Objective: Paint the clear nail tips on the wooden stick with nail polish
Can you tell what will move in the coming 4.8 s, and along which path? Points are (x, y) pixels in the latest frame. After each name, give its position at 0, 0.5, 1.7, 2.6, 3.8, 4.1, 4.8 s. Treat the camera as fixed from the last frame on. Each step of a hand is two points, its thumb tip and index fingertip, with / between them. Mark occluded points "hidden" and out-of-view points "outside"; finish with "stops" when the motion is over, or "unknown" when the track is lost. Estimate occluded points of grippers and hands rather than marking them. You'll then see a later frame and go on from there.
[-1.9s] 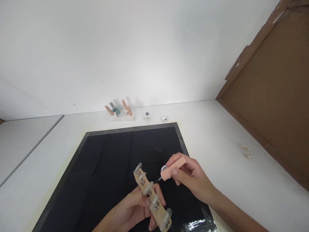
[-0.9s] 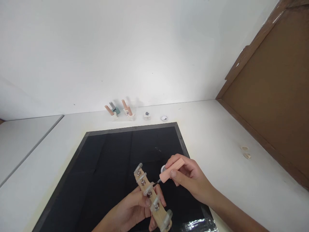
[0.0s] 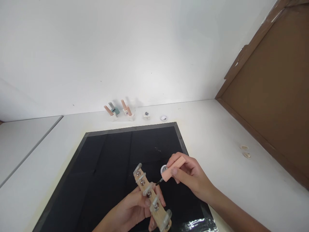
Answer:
left hand: (152, 203)/(164, 206) (152, 202)/(161, 197) (153, 203)/(161, 202) (153, 201)/(162, 197) stops

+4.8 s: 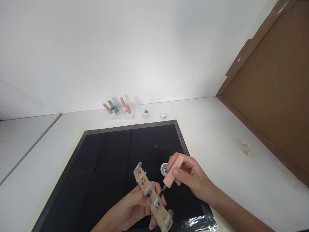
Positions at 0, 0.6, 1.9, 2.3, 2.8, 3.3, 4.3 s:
left hand: (152, 203)/(161, 199) (153, 202)/(163, 203) (149, 200)/(158, 195) (147, 201)/(157, 196) (147, 205)/(157, 201) (156, 212)/(163, 207) (161, 200)/(166, 198)
right hand: (170, 168)/(170, 175) (172, 165)/(171, 172) (172, 173)/(169, 175) (171, 171)/(168, 175) (170, 170)/(167, 174) (172, 161)/(172, 171) (168, 174)/(174, 183)

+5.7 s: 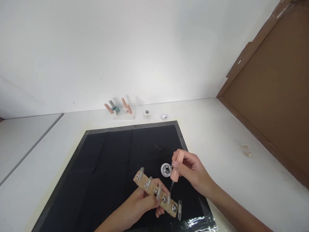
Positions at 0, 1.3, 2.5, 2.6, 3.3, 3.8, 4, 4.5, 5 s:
wooden stick with clear nail tips: (156, 194) (152, 187) (151, 190) (151, 190) (154, 192) (153, 193) (153, 194) (154, 190) (154, 192)
peach nail polish brush cap: (177, 166) (177, 165) (175, 165) (176, 165) (174, 170) (174, 170) (176, 165) (174, 175) (176, 167)
left hand: (163, 199)/(167, 196) (155, 189)/(161, 185) (153, 192)/(162, 190) (152, 193)/(163, 192) (156, 197)/(163, 191) (156, 198)/(162, 192) (156, 199)/(163, 197) (157, 194)/(165, 191) (157, 198)/(164, 194)
right hand: (171, 161)/(181, 174) (178, 164)/(171, 167) (174, 162)/(174, 174) (174, 159)/(175, 171) (169, 164)/(176, 176) (171, 163)/(177, 176) (171, 159)/(180, 173) (171, 172)/(171, 178) (170, 161)/(179, 175)

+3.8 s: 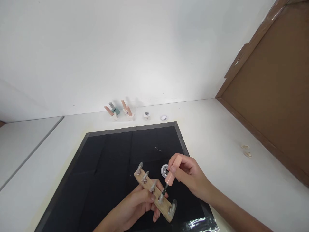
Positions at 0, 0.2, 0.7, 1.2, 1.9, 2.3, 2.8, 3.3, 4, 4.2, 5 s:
wooden stick with clear nail tips: (154, 194) (153, 195) (154, 191) (154, 194) (148, 188) (148, 187) (148, 187) (150, 185) (151, 189) stops
peach nail polish brush cap: (173, 171) (176, 167) (173, 176) (175, 168) (178, 157) (177, 158) (177, 158) (176, 160) (174, 170) (173, 171) (170, 174)
left hand: (157, 199)/(162, 194) (156, 200)/(164, 198) (157, 195)/(165, 192) (157, 200)/(164, 195) (162, 195)/(162, 185) (162, 192)/(162, 182) (161, 190)/(162, 183) (164, 194)/(164, 185) (162, 201)/(164, 190) stops
right hand: (170, 165)/(176, 178) (171, 161)/(179, 174) (170, 174)/(171, 180) (170, 162)/(178, 176) (178, 153)/(175, 156) (178, 156)/(174, 161) (177, 156)/(173, 160) (178, 158)/(174, 164) (173, 165)/(166, 166) (171, 167)/(166, 167) (168, 173)/(166, 176)

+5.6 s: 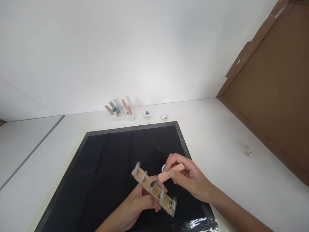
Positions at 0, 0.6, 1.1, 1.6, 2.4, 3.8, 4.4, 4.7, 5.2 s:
right hand: (169, 170)/(167, 174) (170, 166)/(170, 171) (170, 172)/(168, 174) (170, 175)/(169, 177) (173, 181)/(168, 180) (168, 176)/(168, 182) (169, 180)/(167, 179) (171, 180)/(167, 180) (172, 181)/(164, 183)

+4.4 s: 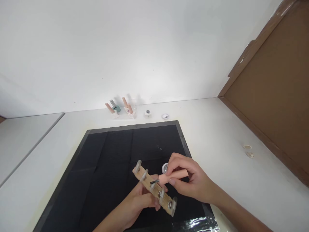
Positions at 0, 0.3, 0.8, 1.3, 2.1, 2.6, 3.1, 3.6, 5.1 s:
peach nail polish brush cap: (173, 176) (173, 177) (173, 177) (178, 169) (178, 174) (176, 179) (177, 181) (179, 172) (177, 171)
left hand: (161, 201)/(165, 189) (163, 201)/(164, 191) (162, 201)/(164, 188) (158, 207)/(164, 195) (162, 208)/(164, 194) (162, 205)/(157, 195) (163, 205)/(158, 194) (165, 207)/(165, 195) (159, 203)/(165, 192)
right hand: (170, 180)/(168, 179) (172, 181)/(168, 181) (173, 182)/(165, 184) (176, 171)/(174, 175) (172, 174)/(176, 183) (171, 180)/(172, 186) (172, 183)/(173, 187) (172, 167)/(174, 175) (174, 169)/(173, 176)

